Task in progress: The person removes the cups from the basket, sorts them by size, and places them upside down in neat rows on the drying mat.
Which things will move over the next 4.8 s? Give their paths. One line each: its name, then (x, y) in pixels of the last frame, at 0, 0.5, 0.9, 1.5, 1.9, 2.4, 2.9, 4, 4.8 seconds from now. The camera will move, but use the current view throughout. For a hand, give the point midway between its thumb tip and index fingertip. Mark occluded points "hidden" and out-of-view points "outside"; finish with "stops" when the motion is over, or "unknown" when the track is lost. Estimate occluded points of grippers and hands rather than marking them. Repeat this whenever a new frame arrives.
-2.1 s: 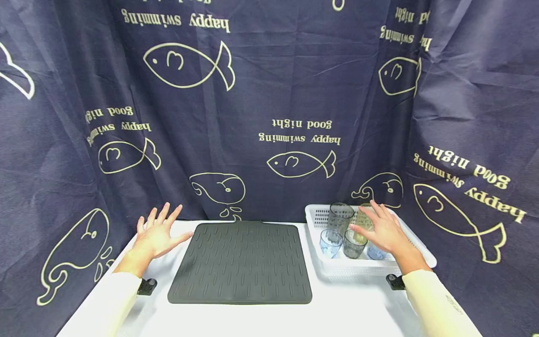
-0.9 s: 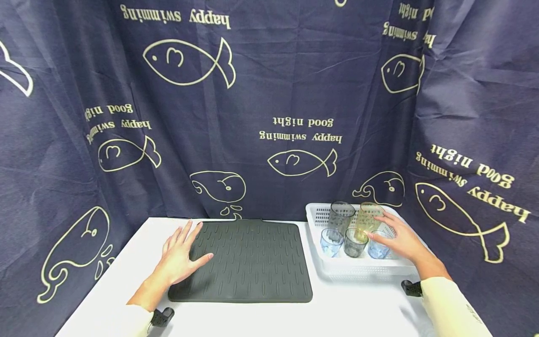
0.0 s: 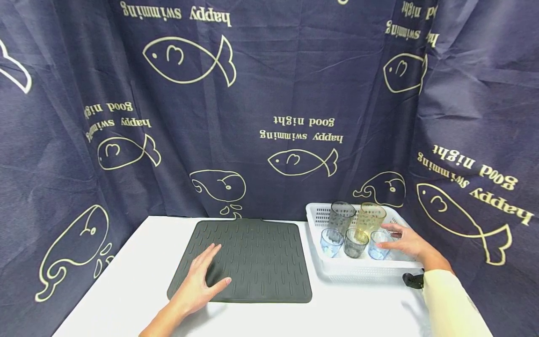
small clear blue cup: (380, 244) (380, 244) (380, 244) (380, 245) (380, 245) (380, 242) (380, 241) (366, 239) (324, 248)
left hand: (226, 263) (231, 271) (240, 275) (248, 276) (248, 274) (248, 270) (248, 264) (259, 255) (267, 254)
right hand: (382, 238) (384, 241) (384, 241) (385, 244) (386, 245) (385, 241) (384, 242) (367, 238) (327, 248)

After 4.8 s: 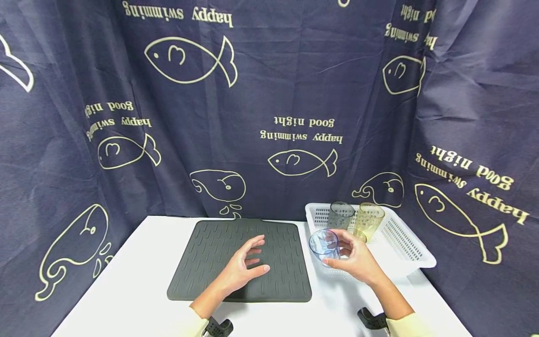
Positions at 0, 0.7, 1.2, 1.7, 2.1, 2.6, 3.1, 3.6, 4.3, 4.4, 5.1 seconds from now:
small clear blue cup: (325, 247) (307, 251) (293, 255) (290, 256) (288, 257) (285, 256) (276, 260) (275, 264) (267, 264) (265, 263) (255, 255)
left hand: (267, 253) (274, 253) (280, 254) (281, 255) (282, 258) (277, 257) (268, 260) (266, 265) (254, 265) (250, 266) (221, 274)
right hand: (327, 247) (309, 253) (296, 257) (292, 260) (288, 262) (286, 256) (285, 258) (282, 265) (274, 264) (272, 264) (263, 257)

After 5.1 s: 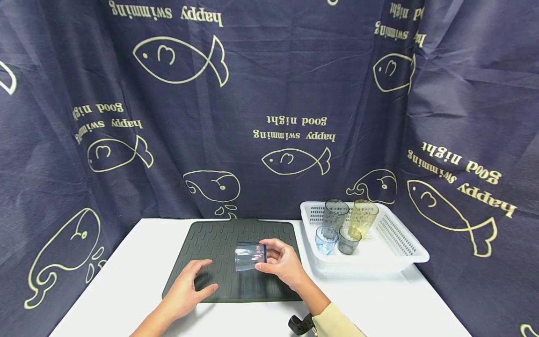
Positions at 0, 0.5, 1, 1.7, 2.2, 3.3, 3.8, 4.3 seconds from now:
small clear blue cup: (250, 256) (248, 249) (246, 245) (241, 236) (232, 234) (220, 232) (215, 235) (210, 239)
left hand: (216, 275) (190, 280) (176, 283) stops
right hand: (257, 257) (255, 251) (254, 247) (248, 237) (238, 234) (221, 231) (218, 231) (211, 236)

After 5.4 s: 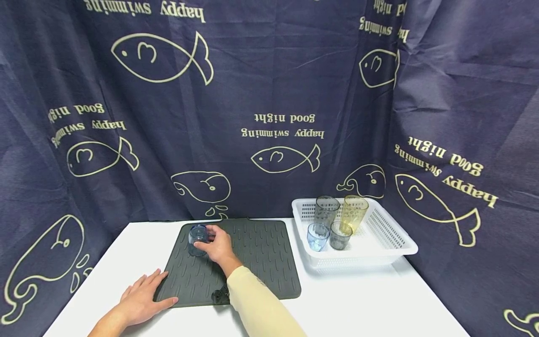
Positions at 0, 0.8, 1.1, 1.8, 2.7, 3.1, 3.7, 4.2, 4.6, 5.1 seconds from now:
right hand: (199, 237) (200, 238) (205, 238) (226, 245) (268, 265) (293, 266) (325, 252) (339, 240) (344, 231) (347, 224)

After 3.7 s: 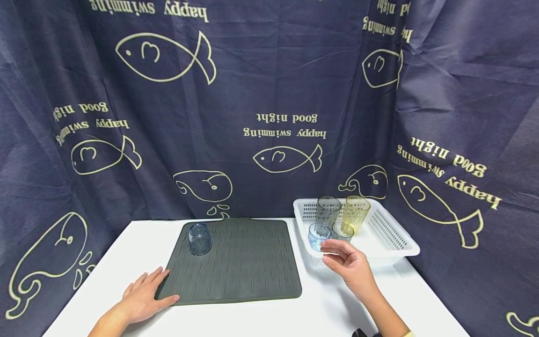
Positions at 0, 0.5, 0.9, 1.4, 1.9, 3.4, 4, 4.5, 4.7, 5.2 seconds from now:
right hand: (326, 252) (340, 240) (345, 231) (348, 224) (350, 223) (348, 233) (347, 234) stops

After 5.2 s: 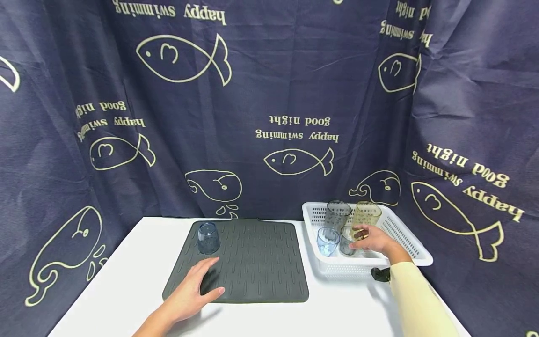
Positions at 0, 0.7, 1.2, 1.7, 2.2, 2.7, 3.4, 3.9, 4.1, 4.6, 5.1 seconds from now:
small smoky gray cup: (350, 241) (352, 236) (351, 233) (349, 231) (339, 234) (324, 239) (307, 250) (295, 253) (290, 254) (282, 255) (281, 254)
left hand: (221, 275) (232, 270) (237, 267) (238, 266) (243, 264) (250, 264) (260, 263) (268, 259) (270, 257) (273, 255) (275, 255)
right hand: (353, 240) (356, 235) (353, 232) (351, 231) (340, 231) (325, 238) (309, 251) (297, 256) (293, 257) (284, 257) (282, 257)

